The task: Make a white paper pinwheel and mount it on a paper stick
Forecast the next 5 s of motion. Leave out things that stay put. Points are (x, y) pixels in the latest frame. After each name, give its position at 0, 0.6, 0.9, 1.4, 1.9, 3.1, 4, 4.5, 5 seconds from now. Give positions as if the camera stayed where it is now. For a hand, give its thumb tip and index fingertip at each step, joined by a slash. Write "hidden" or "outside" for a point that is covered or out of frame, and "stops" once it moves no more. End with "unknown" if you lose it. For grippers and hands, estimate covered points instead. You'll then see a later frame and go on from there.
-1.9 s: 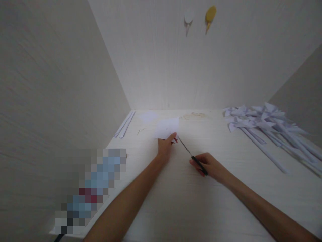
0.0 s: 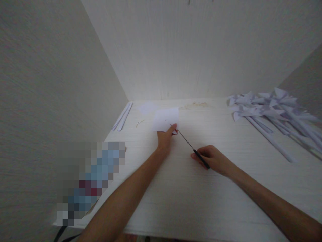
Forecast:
white paper square with diagonal slits: (166, 120) (166, 120) (166, 120) (166, 120) (166, 121) (182, 128) (180, 128) (180, 130) (182, 126)
black-handled scissors: (194, 149) (194, 150) (193, 149) (194, 149) (202, 135) (199, 132) (200, 134) (201, 133) (206, 129)
left hand: (176, 124)/(173, 125) (177, 124)/(172, 124) (176, 124)/(172, 124) (176, 124)/(173, 125) (176, 124)/(173, 126) (191, 137)/(187, 135) (189, 135)/(186, 136) (190, 135)/(186, 131) (167, 124)/(177, 124)
right hand: (189, 156)/(202, 165) (189, 156)/(203, 166) (189, 155)/(202, 165) (189, 155)/(203, 164) (193, 143)/(197, 149) (191, 140)/(191, 146) (189, 144)/(192, 144) (190, 143)/(194, 146) (195, 139)/(198, 139)

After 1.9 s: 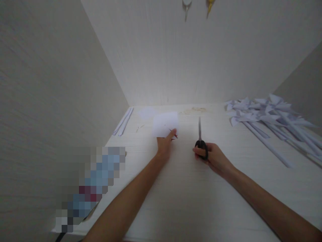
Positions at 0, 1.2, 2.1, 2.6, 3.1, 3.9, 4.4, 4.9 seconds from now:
white paper square with diagonal slits: (166, 126) (181, 133) (179, 133) (179, 135) (181, 131) (181, 130) (183, 135) (175, 132)
black-handled scissors: (200, 140) (199, 138) (200, 140) (201, 139) (204, 135) (206, 135) (212, 133) (205, 140)
left hand: (175, 129)/(172, 131) (190, 142)/(186, 140) (188, 140)/(185, 141) (189, 140)/(185, 136) (166, 129)/(176, 129) (185, 137)/(181, 130) (192, 141)/(189, 143) (183, 135)/(181, 139)
right hand: (192, 148)/(196, 154) (190, 144)/(190, 151) (188, 149)/(191, 149) (189, 148)/(193, 151) (194, 144)/(197, 144) (191, 142)/(195, 145) (197, 136)/(199, 140) (189, 147)/(190, 147)

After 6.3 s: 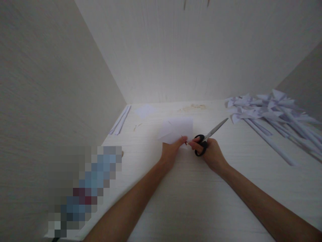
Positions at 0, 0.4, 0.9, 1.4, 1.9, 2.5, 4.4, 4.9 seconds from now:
white paper square with diagonal slits: (177, 132) (177, 132) (166, 128) (157, 127) (157, 127) (157, 127) (182, 128) (178, 129)
black-handled scissors: (206, 138) (205, 138) (199, 136) (189, 151) (189, 152) (189, 152) (200, 137) (200, 136)
left hand: (186, 136)/(184, 138) (187, 137)/(184, 137) (176, 131)/(177, 135) (167, 128)/(167, 129) (168, 128)/(167, 129) (168, 128)/(168, 130) (188, 140)/(186, 138) (188, 137)/(185, 138)
right hand: (188, 143)/(190, 146) (189, 143)/(191, 145) (190, 144)/(192, 147) (185, 158)/(198, 165) (184, 160)/(198, 167) (185, 159)/(198, 167) (190, 144)/(194, 148) (191, 146)/(192, 145)

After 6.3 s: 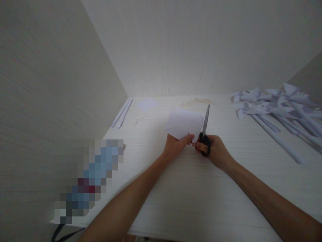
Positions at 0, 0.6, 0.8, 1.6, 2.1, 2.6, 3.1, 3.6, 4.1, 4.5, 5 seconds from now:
white paper square with diagonal slits: (184, 126) (184, 124) (187, 124) (186, 126) (181, 120) (179, 121) (180, 120) (182, 120) (184, 121) (184, 123) (175, 120)
black-handled scissors: (204, 133) (205, 131) (209, 127) (225, 121) (203, 131) (204, 131) (204, 132) (205, 131) (206, 130) (207, 131) (204, 130)
left hand: (193, 135)/(190, 142) (193, 134)/(190, 134) (184, 129)/(188, 128) (191, 136)/(186, 127) (189, 130)/(185, 129) (191, 132)/(187, 131) (191, 132)/(187, 131) (192, 133)/(188, 132) (192, 134)/(189, 135) (192, 133)/(189, 132) (184, 127)/(181, 127)
right hand: (193, 145)/(197, 149) (193, 141)/(195, 143) (197, 138)/(201, 142) (208, 126)/(210, 129) (190, 139)/(192, 144) (190, 140)/(192, 141) (189, 143)/(192, 141) (190, 140)/(193, 140) (191, 137)/(194, 142) (192, 137)/(195, 141) (193, 137)/(196, 145)

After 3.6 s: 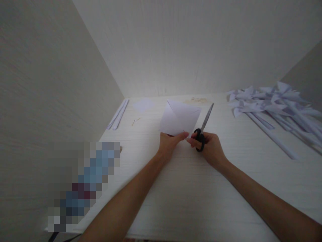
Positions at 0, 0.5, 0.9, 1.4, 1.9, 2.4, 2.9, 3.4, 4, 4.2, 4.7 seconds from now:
white paper square with diagonal slits: (179, 120) (180, 121) (181, 123) (172, 121) (156, 118) (157, 117) (157, 117) (157, 117) (180, 119) (183, 120) (180, 121)
black-handled scissors: (202, 130) (203, 130) (204, 130) (200, 130) (189, 147) (189, 147) (189, 147) (189, 147) (202, 130) stops
left hand: (188, 133)/(185, 132) (189, 133)/(185, 135) (188, 132)/(186, 132) (181, 127)/(178, 127) (169, 123)/(167, 124) (170, 123)/(167, 123) (169, 122)/(167, 123) (169, 123)/(168, 124) (187, 131)/(183, 129) (190, 133)/(186, 129) (189, 132)/(186, 131)
right hand: (187, 140)/(190, 140) (188, 137)/(191, 141) (188, 137)/(191, 141) (189, 137)/(193, 145) (184, 154)/(198, 163) (184, 154)/(197, 162) (184, 154)/(198, 162) (185, 155)/(198, 163) (190, 139)/(191, 139) (190, 137)/(192, 139) (189, 140)/(191, 139)

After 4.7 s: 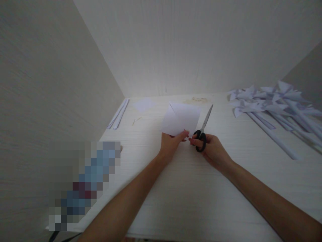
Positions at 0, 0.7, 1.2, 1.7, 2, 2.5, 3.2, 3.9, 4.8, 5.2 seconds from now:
white paper square with diagonal slits: (180, 121) (180, 121) (183, 126) (181, 123) (182, 124) (174, 122) (176, 122) (178, 123) (155, 121) (155, 121)
black-handled scissors: (202, 130) (207, 127) (218, 124) (202, 129) (207, 127) (203, 135) (203, 133) (203, 133) (189, 147) (189, 146)
left hand: (190, 132)/(187, 131) (167, 122)/(174, 121) (186, 135)/(182, 129) (186, 131)/(182, 129) (189, 133)/(185, 128) (183, 129)/(179, 126) (185, 129)/(180, 125) (188, 132)/(184, 130) (168, 122)/(168, 124) (168, 122)/(168, 124)
right hand: (189, 140)/(191, 139) (193, 137)/(195, 136) (202, 129)/(204, 129) (189, 138)/(192, 142) (193, 135)/(194, 139) (186, 142)/(189, 142) (187, 140)/(189, 140) (188, 139)/(192, 141) (185, 154)/(198, 163) (185, 154)/(198, 162)

